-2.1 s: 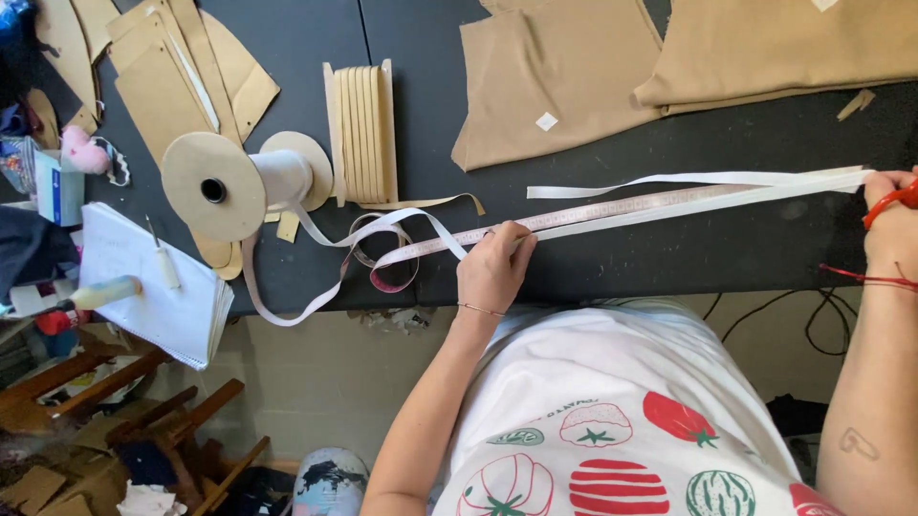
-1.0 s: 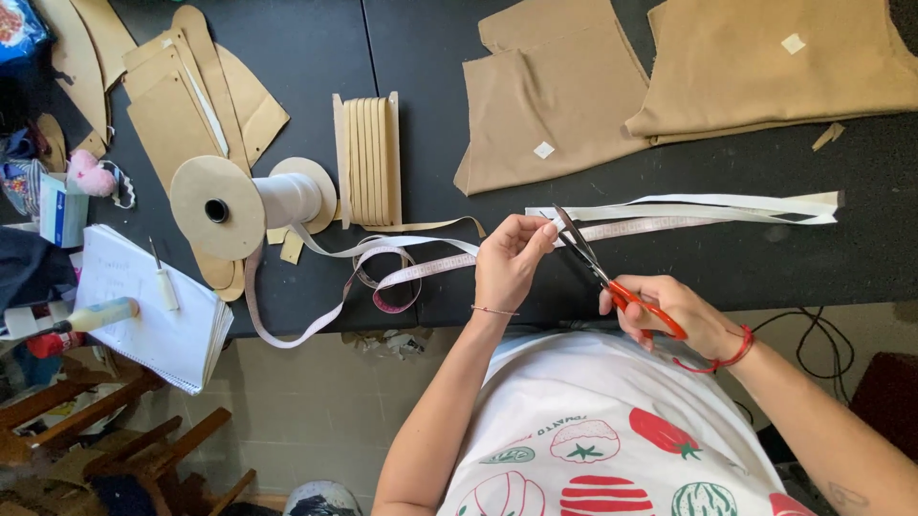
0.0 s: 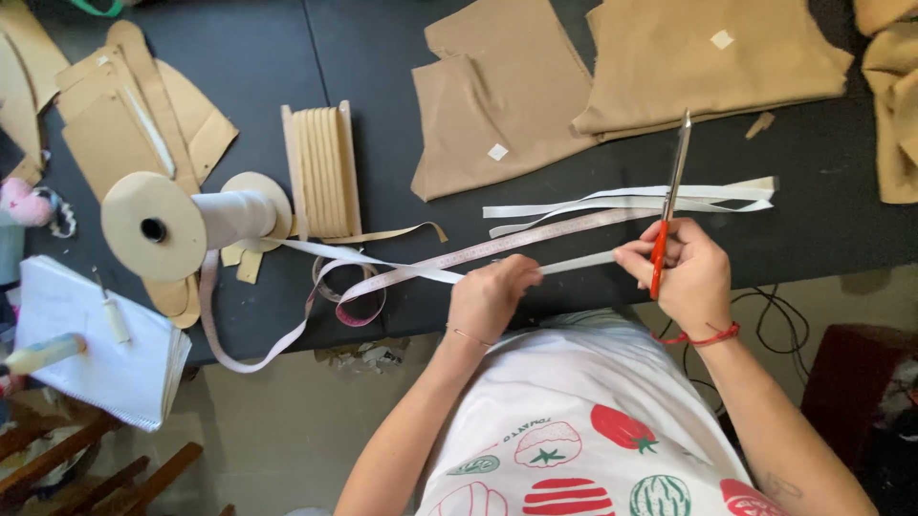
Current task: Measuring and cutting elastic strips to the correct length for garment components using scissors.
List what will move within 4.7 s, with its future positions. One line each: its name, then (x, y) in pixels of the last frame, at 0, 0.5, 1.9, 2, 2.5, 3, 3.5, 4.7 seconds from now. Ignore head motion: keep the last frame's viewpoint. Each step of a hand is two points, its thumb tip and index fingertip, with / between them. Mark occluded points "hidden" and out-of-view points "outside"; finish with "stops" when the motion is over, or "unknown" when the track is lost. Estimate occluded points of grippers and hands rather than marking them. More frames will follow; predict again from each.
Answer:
orange-handled scissors: (664, 226) (835, 174) (537, 276) (535, 278) (594, 268) (610, 262) stops
white elastic strip: (574, 264) (641, 222) (634, 204) (631, 206) (631, 206) (651, 207) outside hidden
large tan fabric piece: (710, 60) (710, 60) (710, 60) (710, 60) (710, 60) (710, 60) (708, 43) (727, 20)
left hand: (535, 281)/(531, 272) (506, 260)/(499, 264) (498, 243)/(494, 244) (497, 248)/(493, 249) (480, 237)/(480, 220) (639, 76)/(643, 63) outside (674, 86)/(671, 68)
right hand: (619, 256)/(644, 240) (775, 184)/(816, 180) (528, 309)/(534, 302) (526, 322)/(531, 301) (639, 281)/(616, 262) (634, 221)/(643, 205) (886, 165)/(917, 158) (763, 101)/(777, 31)

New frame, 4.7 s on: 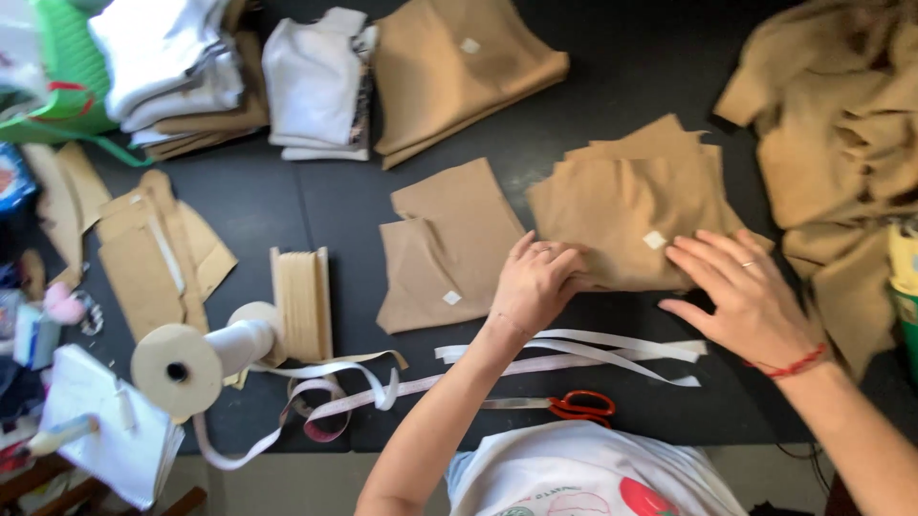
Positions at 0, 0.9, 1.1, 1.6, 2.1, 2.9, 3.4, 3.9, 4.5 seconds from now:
white elastic strip: (571, 345) (571, 345) (571, 345) (571, 345) (571, 345) (571, 345) (571, 345) (571, 345) (573, 323)
white elastic strip: (581, 335) (581, 335) (581, 335) (597, 347) (888, 189) hidden hidden hidden hidden
large tan fabric piece: (631, 222) (448, 74) (452, 78) (452, 78) (452, 78) (452, 78) (452, 78) hidden hidden
large tan fabric piece: (653, 139) (653, 139) (653, 139) (656, 210) (662, 286) (669, 208) (631, 192) (444, 101) (470, 95)
small tan fabric piece: (448, 247) (448, 247) (448, 247) (448, 247) (448, 247) (448, 247) (448, 247) (448, 247) (469, 241)
left hand: (588, 274)/(584, 258) (407, 168)/(424, 138) (483, 203)/(486, 187) (578, 208)/(570, 189) (648, 391)/(683, 394) (644, 285)/(647, 227) (524, 199)/(544, 178) (367, 165)/(391, 134) (457, 260)/(438, 249)
right hand: (663, 298)/(665, 247) (543, 94)/(498, 76) (606, 217)/(613, 215) (603, 354)/(611, 350) (905, 206)/(905, 184) (701, 319)/(718, 292) (715, 171)/(696, 152) (492, 134)/(481, 142) (560, 315)/(561, 308)

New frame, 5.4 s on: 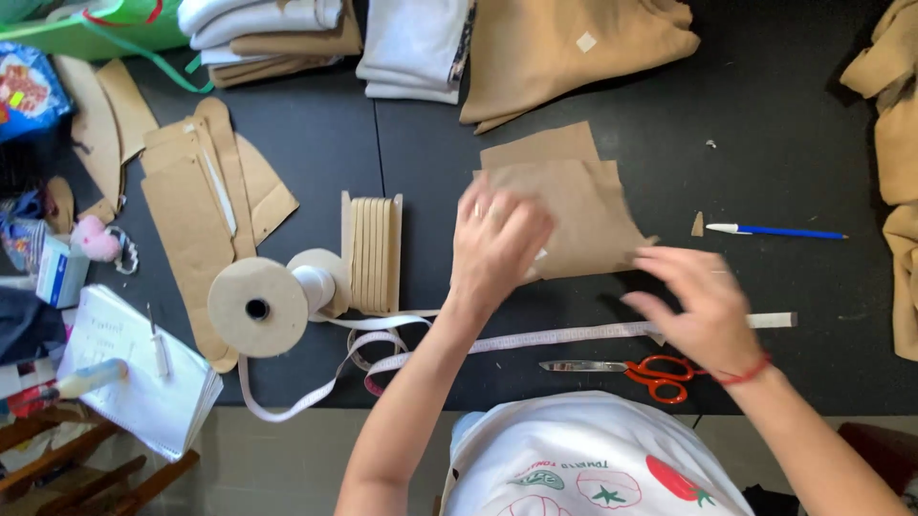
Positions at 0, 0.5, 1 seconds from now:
small tan fabric piece: (567, 212) (576, 153) (576, 7)
left hand: (558, 232)/(548, 218) (462, 187)/(486, 169) (523, 118)/(555, 98)
right hand: (629, 289)/(634, 257) (691, 123)/(646, 115) (692, 56)/(684, 55)

